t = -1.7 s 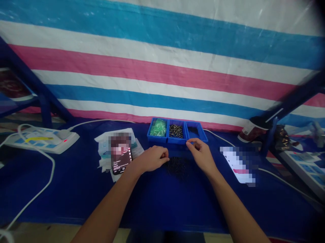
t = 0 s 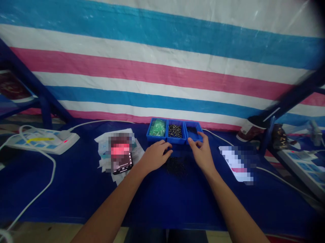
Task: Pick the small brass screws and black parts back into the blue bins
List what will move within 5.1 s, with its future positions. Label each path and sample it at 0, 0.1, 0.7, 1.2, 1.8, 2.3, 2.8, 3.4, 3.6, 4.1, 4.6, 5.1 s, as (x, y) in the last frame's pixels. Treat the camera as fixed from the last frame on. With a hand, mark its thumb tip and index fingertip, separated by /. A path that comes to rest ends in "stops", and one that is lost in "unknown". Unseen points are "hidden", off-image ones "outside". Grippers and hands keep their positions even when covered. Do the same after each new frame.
pile of small black parts: (177, 166) (177, 166) (177, 166) (177, 166) (177, 166) (177, 166) (177, 166) (181, 168) (182, 170) (181, 175) (171, 162) (181, 173)
left hand: (172, 151)/(172, 149) (172, 153)/(174, 149) (170, 149)/(172, 148) (171, 149)/(173, 148) (176, 150)/(176, 152) (171, 149)/(171, 147) (170, 152)/(171, 153) (186, 157)/(187, 153) (190, 155)/(189, 152) (193, 157)/(188, 157) (191, 152)/(192, 152) (188, 151)/(190, 148)
right hand: (191, 139)/(196, 132) (189, 140)/(190, 136) (179, 153)/(177, 153) (179, 150)/(176, 149) (177, 148)/(179, 156) (193, 142)/(196, 147) (199, 148)/(202, 148) (203, 148)/(203, 147) (200, 147)/(202, 147) stops

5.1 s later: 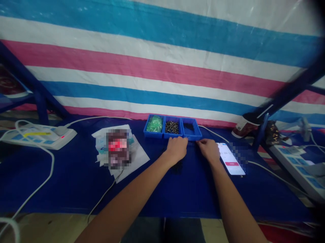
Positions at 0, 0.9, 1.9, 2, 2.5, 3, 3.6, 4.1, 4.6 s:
pile of small black parts: (176, 167) (171, 160) stops
left hand: (183, 146)/(185, 143) (170, 149)/(175, 149) (171, 152)/(176, 152) (171, 152)/(176, 153) (171, 152)/(176, 152) (170, 151)/(175, 151) (173, 145)/(175, 144) (174, 143)/(175, 138) (163, 147)/(166, 147)
right hand: (198, 141)/(199, 143) (190, 141)/(196, 144) (192, 149)/(192, 149) (190, 147)/(189, 148) (181, 144)/(176, 143) (186, 139)/(190, 148) (179, 144)/(177, 143) (181, 142)/(182, 150) (184, 142)/(184, 144)

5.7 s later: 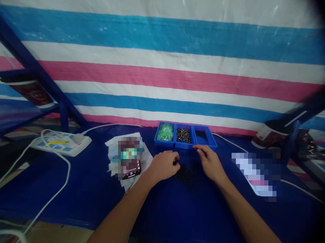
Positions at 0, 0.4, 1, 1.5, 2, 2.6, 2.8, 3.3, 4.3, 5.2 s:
left hand: (176, 164)/(178, 161) (176, 162)/(177, 161) (177, 166)/(177, 164) (175, 162)/(177, 163) (185, 162)/(186, 157) (178, 148)/(177, 151) (175, 153)/(175, 153) (174, 160)/(175, 159) (190, 154)/(186, 155) (175, 162)/(181, 165)
right hand: (199, 150)/(194, 147) (195, 154)/(200, 162) (199, 155)/(198, 156) (192, 161)/(190, 159) (190, 163)/(185, 161) (201, 151)/(200, 155) (205, 149)/(210, 141) (196, 157)/(196, 154) (191, 158)/(189, 160) (198, 154)/(197, 154)

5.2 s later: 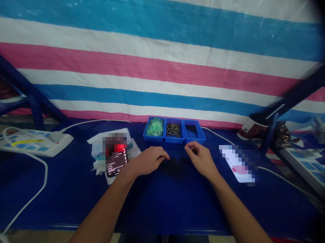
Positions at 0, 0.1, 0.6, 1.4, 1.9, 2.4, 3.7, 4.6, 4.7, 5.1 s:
left hand: (163, 158)/(169, 160) (166, 157)/(171, 158) (170, 162)/(168, 161) (179, 160)/(175, 157) (174, 151)/(173, 147) (166, 155)/(171, 155) (179, 155)/(178, 164) (167, 139)/(172, 139) (165, 138)/(168, 138) (171, 145)/(172, 146)
right hand: (187, 148)/(185, 149) (187, 148)/(185, 149) (185, 150)/(184, 150) (178, 155)/(180, 164) (193, 142)/(194, 143) (188, 159)/(182, 156) (179, 161)/(181, 157) (196, 141)/(198, 141) (199, 140)/(203, 138) (189, 162)/(182, 158)

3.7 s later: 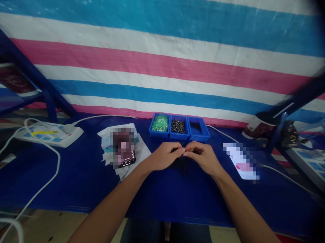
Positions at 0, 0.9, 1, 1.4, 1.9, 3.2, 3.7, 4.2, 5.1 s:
left hand: (184, 149)/(182, 157) (173, 134)/(177, 134) (171, 132)/(174, 133) (176, 140)/(177, 140) (178, 141)/(179, 141) (182, 148)/(182, 151) (178, 139)/(178, 135) (178, 144)/(179, 143) (183, 150)/(182, 154)
right hand: (184, 154)/(185, 151) (201, 136)/(203, 136) (204, 135)/(208, 134) (193, 157)/(186, 153) (193, 151)/(190, 152) (185, 145)/(186, 150) (200, 138)/(204, 132) (194, 155)/(190, 154) (187, 144)/(188, 155)

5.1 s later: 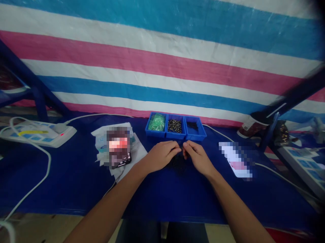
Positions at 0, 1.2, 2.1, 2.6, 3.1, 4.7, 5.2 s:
left hand: (180, 150)/(178, 154) (177, 147)/(177, 145) (179, 147)/(179, 135) (174, 142)/(175, 140) (175, 145)/(176, 142) (181, 173)/(181, 169) unknown
right hand: (184, 144)/(184, 155) (189, 154)/(185, 155) (193, 138)/(192, 141) (200, 148)/(195, 144) (215, 130)/(213, 130) (206, 126)/(209, 122) (192, 149)/(187, 148)

